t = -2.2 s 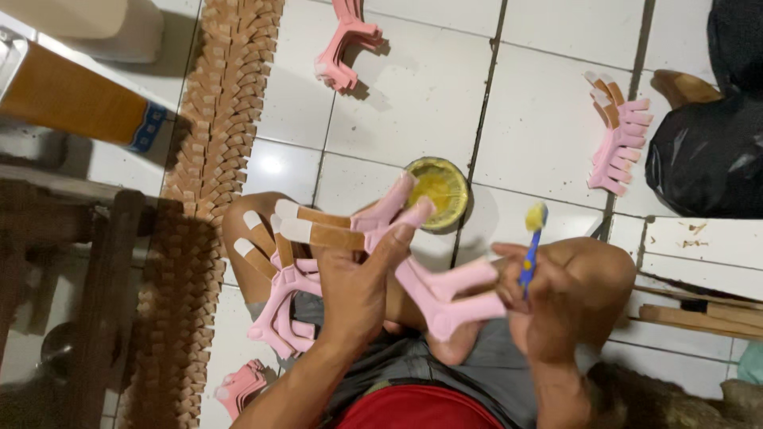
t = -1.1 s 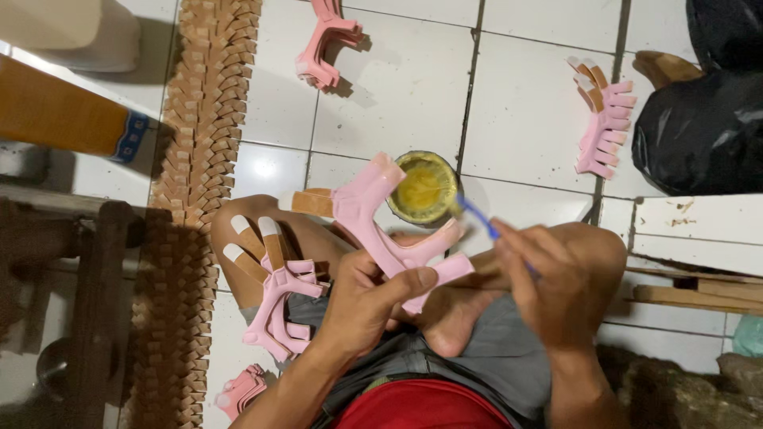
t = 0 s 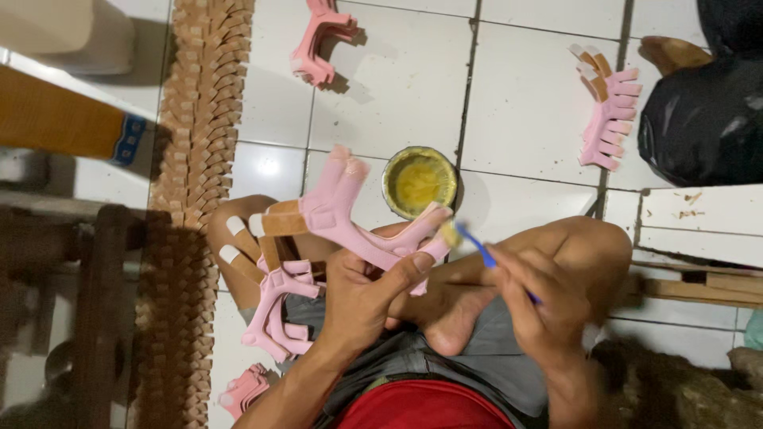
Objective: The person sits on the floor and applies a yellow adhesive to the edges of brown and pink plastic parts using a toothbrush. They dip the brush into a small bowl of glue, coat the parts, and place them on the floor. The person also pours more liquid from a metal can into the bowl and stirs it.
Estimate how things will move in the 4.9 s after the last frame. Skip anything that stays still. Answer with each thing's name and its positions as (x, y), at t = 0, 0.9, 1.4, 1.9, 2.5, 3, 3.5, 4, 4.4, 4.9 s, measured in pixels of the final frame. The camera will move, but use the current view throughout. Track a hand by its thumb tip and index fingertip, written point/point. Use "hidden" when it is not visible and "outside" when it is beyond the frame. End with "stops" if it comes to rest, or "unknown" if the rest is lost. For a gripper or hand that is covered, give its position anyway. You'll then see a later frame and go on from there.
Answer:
blue toothbrush: (485, 255) (496, 242) (619, 258) (596, 268) (589, 269) (592, 267) (598, 255) (582, 205) (473, 188) (485, 194)
pair of pink straps with brown tabs: (355, 238) (423, 215) (542, 126) (611, 88) (601, 93) (599, 96) (600, 102) stops
left hand: (423, 259)/(430, 221) (439, 227)/(453, 222) (494, 171)/(496, 137) (563, 129)/(565, 109) (564, 130)/(559, 112) (563, 127)/(550, 123) (531, 124)/(525, 108) (296, 216)/(286, 189) (275, 304)/(260, 290) (283, 315)/(269, 308)
right hand: (510, 262)/(503, 239) (471, 245)/(467, 244) (604, 248)/(600, 241) (582, 256)/(580, 248) (575, 258)/(575, 251) (578, 255)/(578, 248) (585, 247)/(582, 240) (579, 225)/(582, 208) (481, 209)/(478, 194) (490, 210)/(485, 198)

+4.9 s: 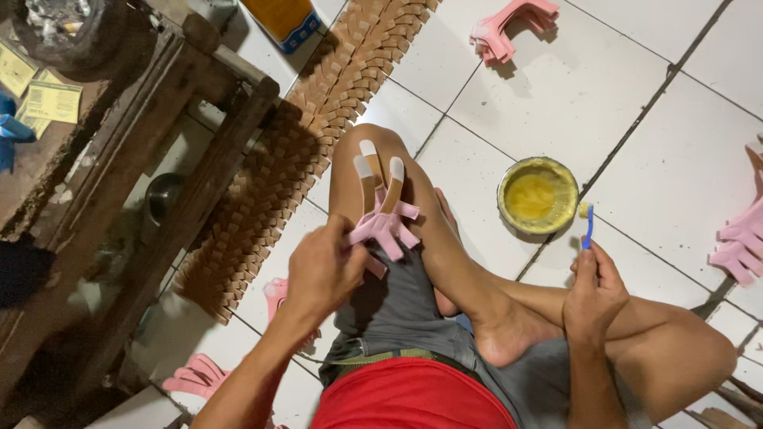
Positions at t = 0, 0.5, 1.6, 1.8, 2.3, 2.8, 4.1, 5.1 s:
blue toothbrush: (588, 236) (517, 271) (560, 224) (684, 279) (587, 285) (591, 266) (606, 273) (541, 207)
pair of pink straps with brown tabs: (377, 229) (428, 268) (438, 224) (457, 237) (501, 227) (509, 252) (522, 246) (433, 187)
left hand: (360, 244)/(351, 232) (438, 285)/(449, 254) (432, 218)/(450, 199) (453, 219)/(471, 209) (508, 193)/(516, 173) (522, 247)/(535, 222) (537, 235)/(537, 201) (458, 221)/(463, 202)
right hand: (585, 253)/(584, 240) (491, 280)/(499, 256) (570, 243)/(567, 229) (661, 307)/(681, 286) (548, 293)/(547, 291) (596, 297)/(603, 268) (608, 289)/(610, 269) (547, 218)/(546, 209)

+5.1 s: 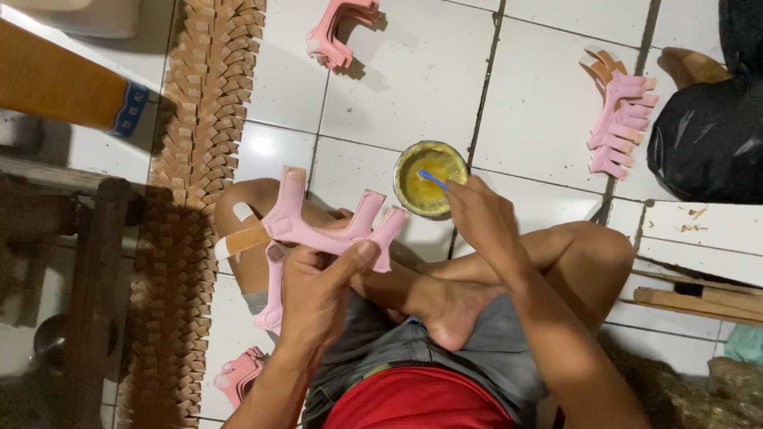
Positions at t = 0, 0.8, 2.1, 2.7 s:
blue toothbrush: (442, 185) (511, 246) (502, 238) (678, 239)
pair of pink straps with brown tabs: (316, 235) (375, 230) (360, 228) (364, 219)
left hand: (362, 248)/(362, 224) (431, 265)/(434, 231) (425, 259)/(426, 208) (423, 240)/(420, 197)
right hand: (452, 193)/(448, 183) (534, 266)/(533, 247) (520, 259)/(516, 241) (668, 259)/(653, 233)

